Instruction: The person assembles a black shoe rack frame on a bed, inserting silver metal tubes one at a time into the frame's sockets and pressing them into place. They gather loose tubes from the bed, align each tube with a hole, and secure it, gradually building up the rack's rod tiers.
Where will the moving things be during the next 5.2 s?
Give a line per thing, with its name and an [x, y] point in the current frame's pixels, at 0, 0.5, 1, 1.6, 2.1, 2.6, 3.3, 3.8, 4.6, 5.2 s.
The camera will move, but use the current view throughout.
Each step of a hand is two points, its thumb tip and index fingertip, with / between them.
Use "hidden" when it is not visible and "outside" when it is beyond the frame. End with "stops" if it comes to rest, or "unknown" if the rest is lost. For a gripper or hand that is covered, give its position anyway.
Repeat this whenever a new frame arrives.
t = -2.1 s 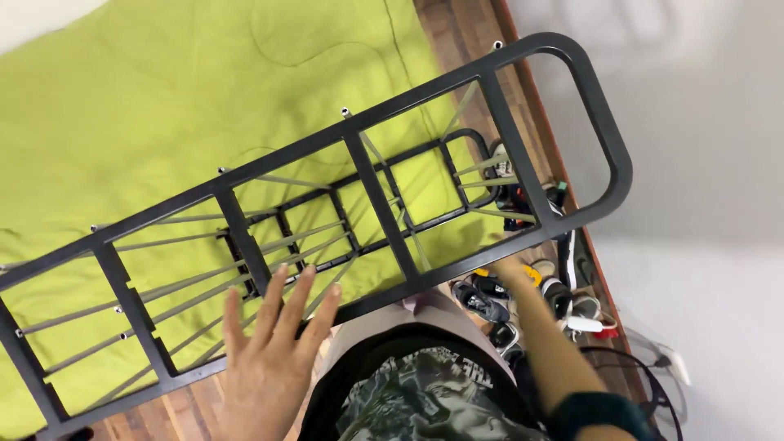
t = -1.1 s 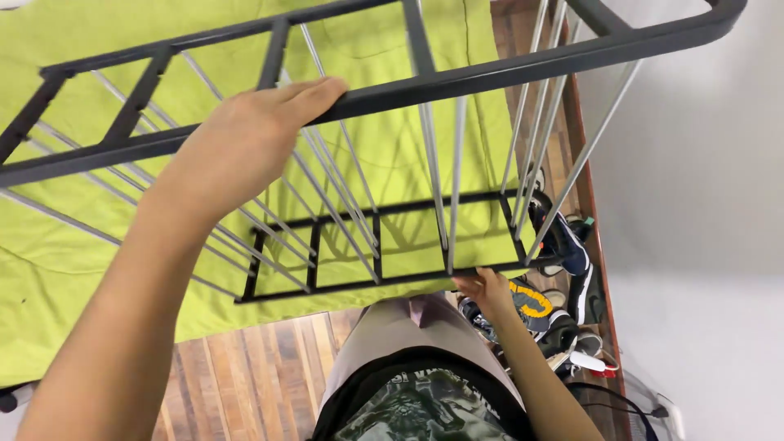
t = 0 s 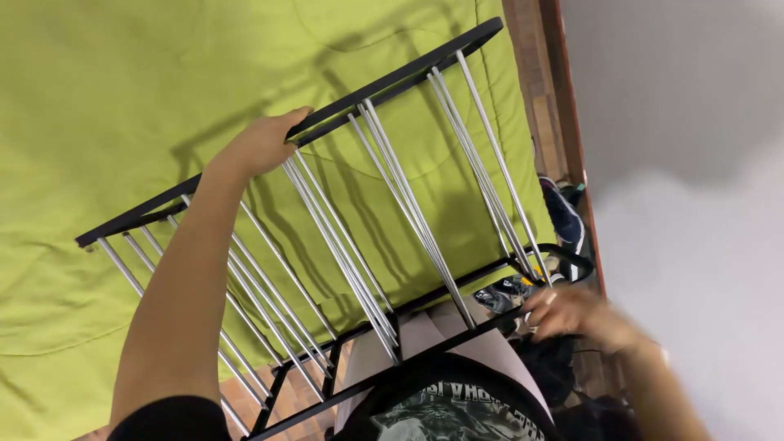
black shoe rack with silver tubes: [343, 251] [435, 166] [416, 176] [421, 164] [422, 162] [423, 171] [425, 173] [432, 166] [440, 165] [449, 154]
left hand: [294, 149]/[309, 108] [421, 88]/[426, 37] [423, 58]/[421, 65] [442, 64]/[422, 87] [428, 82]/[420, 86] [426, 90]/[420, 98] [428, 80]/[427, 81] [441, 80]/[432, 87] [447, 88]/[429, 92] [443, 82]/[440, 87]
right hand: [553, 301]/[533, 302] [473, 129]/[475, 119] [448, 107]/[448, 103] [448, 112]/[449, 107] [449, 110]/[448, 103] [442, 108]/[445, 112] [505, 170]/[498, 166] [455, 123]/[444, 124] [456, 125]/[449, 126] [466, 125]/[470, 123]

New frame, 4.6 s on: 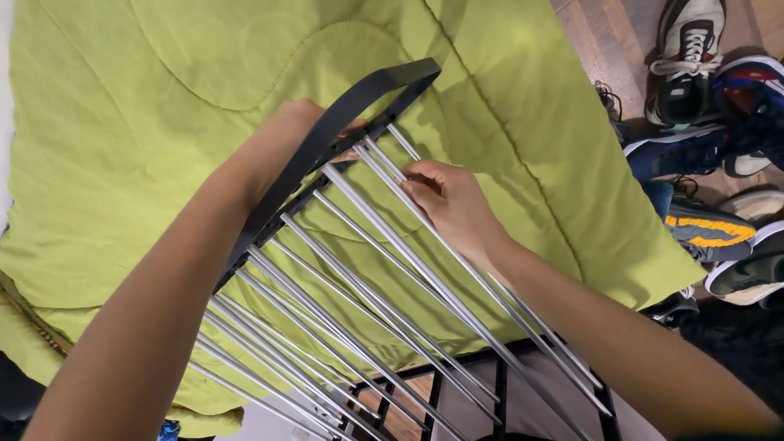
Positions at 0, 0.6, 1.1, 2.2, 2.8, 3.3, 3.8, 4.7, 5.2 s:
black shoe rack with silver tubes: [374, 282] [367, 282] [369, 285] [373, 283] [366, 290] [355, 300] [356, 295] [372, 287] [372, 285]
left hand: [361, 145]/[345, 150] [345, 145]/[359, 134] [336, 180]/[362, 169] [337, 181]/[355, 169] [264, 131]/[279, 99] [298, 205]/[303, 152] [299, 209]/[311, 152] [313, 211]/[337, 136] [301, 218]/[335, 142]
right hand: [407, 184]/[402, 182] [395, 216]/[406, 206] [399, 212]/[407, 210] [398, 213]/[406, 210] [392, 256]/[376, 203] [392, 262]/[364, 213] [388, 268]/[365, 226] [382, 194]/[397, 190] [390, 188]/[402, 185]

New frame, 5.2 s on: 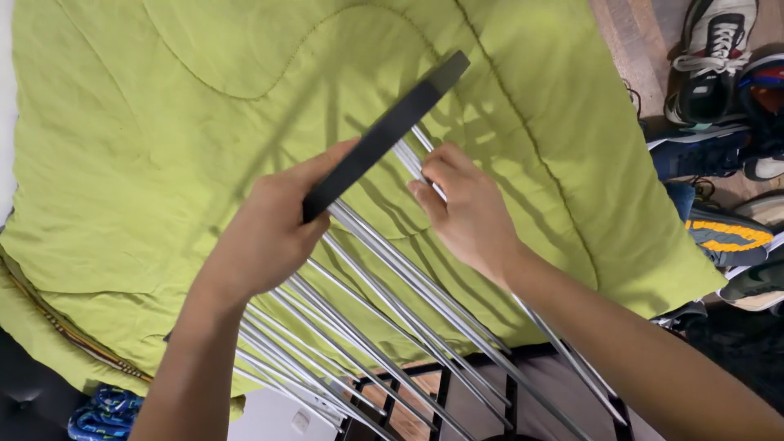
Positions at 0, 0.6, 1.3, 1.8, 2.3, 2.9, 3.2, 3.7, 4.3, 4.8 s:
black shoe rack with silver tubes: [386, 288] [387, 286] [403, 275] [404, 277] [350, 299] [311, 348] [309, 355] [310, 353] [315, 346] [335, 336]
left hand: [316, 217]/[355, 138] [331, 210]/[360, 133] [361, 127]/[388, 112] [373, 144]/[391, 114] [279, 118]/[299, 98] [261, 256]/[256, 231] [256, 260]/[252, 238] [258, 260]/[257, 237] [264, 260]/[263, 230] [266, 252]/[275, 221]
right hand: [409, 187]/[422, 185] [401, 188]/[415, 186] [423, 166]/[415, 179] [423, 165]/[412, 175] [499, 183]/[492, 157] [309, 281]/[283, 244] [299, 304]/[275, 265] [300, 300]/[275, 264] [327, 246]/[326, 234] [324, 246]/[318, 232]

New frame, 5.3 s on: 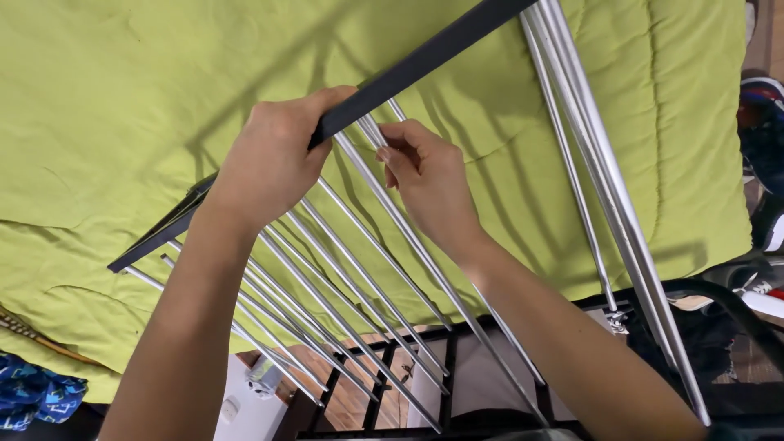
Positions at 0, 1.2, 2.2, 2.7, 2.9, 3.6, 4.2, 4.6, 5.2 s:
black shoe rack with silver tubes: [386, 257] [398, 251] [401, 252] [410, 249] [413, 246] [414, 246] [418, 258] [415, 260] [406, 253]
left hand: [325, 132]/[350, 87] [331, 153]/[371, 84] [338, 163]/[372, 87] [346, 171]/[373, 86] [352, 124]/[389, 82] [392, 85]/[394, 80] [380, 63]/[373, 63] [347, 87]/[329, 109] [399, 87]/[402, 75]
right hand: [386, 150]/[377, 134] [399, 143]/[384, 135] [402, 144]/[388, 135] [395, 114]/[384, 105] [392, 112]/[384, 108] [449, 139]/[428, 148] [535, 211]/[529, 180] outside [600, 414]/[578, 374]

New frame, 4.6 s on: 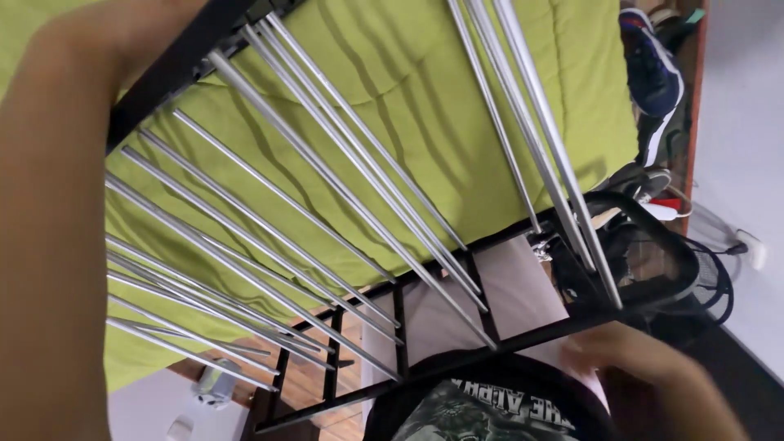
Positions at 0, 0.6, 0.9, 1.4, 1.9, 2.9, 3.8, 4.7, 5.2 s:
black shoe rack with silver tubes: [343, 208] [324, 202] [335, 185] [326, 190] [325, 192] [322, 193] [324, 192] [330, 194] [349, 200]
left hand: [219, 1]/[204, 37] outside outside outside outside [300, 1]/outside [293, 12]/[306, 19] outside/[282, 11] unknown
right hand: [569, 342]/[559, 344] [538, 314]/[514, 283] [318, 46]/[316, 17] [287, 38]/[273, 10] [307, 47]/[304, 47] [313, 50]/[308, 57] [314, 48]/[311, 59] [320, 79]/[316, 103] [580, 376]/[562, 370]

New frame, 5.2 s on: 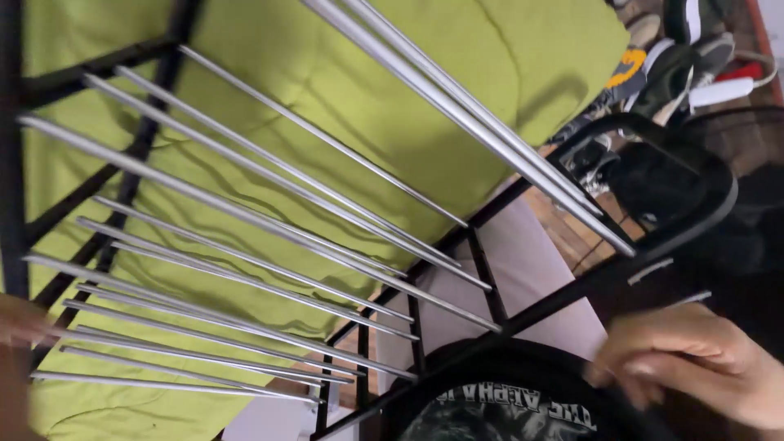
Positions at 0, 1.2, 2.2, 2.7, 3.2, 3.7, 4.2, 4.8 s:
black shoe rack with silver tubes: [306, 220] [349, 217] [320, 228] [333, 215] [333, 211] [328, 211] [330, 205] [327, 213]
right hand: [608, 335]/[587, 332] [481, 253]/[464, 253] [473, 248]/[456, 253] [474, 244]/[456, 248] [473, 240]/[454, 245] [473, 240]/[453, 244] stops

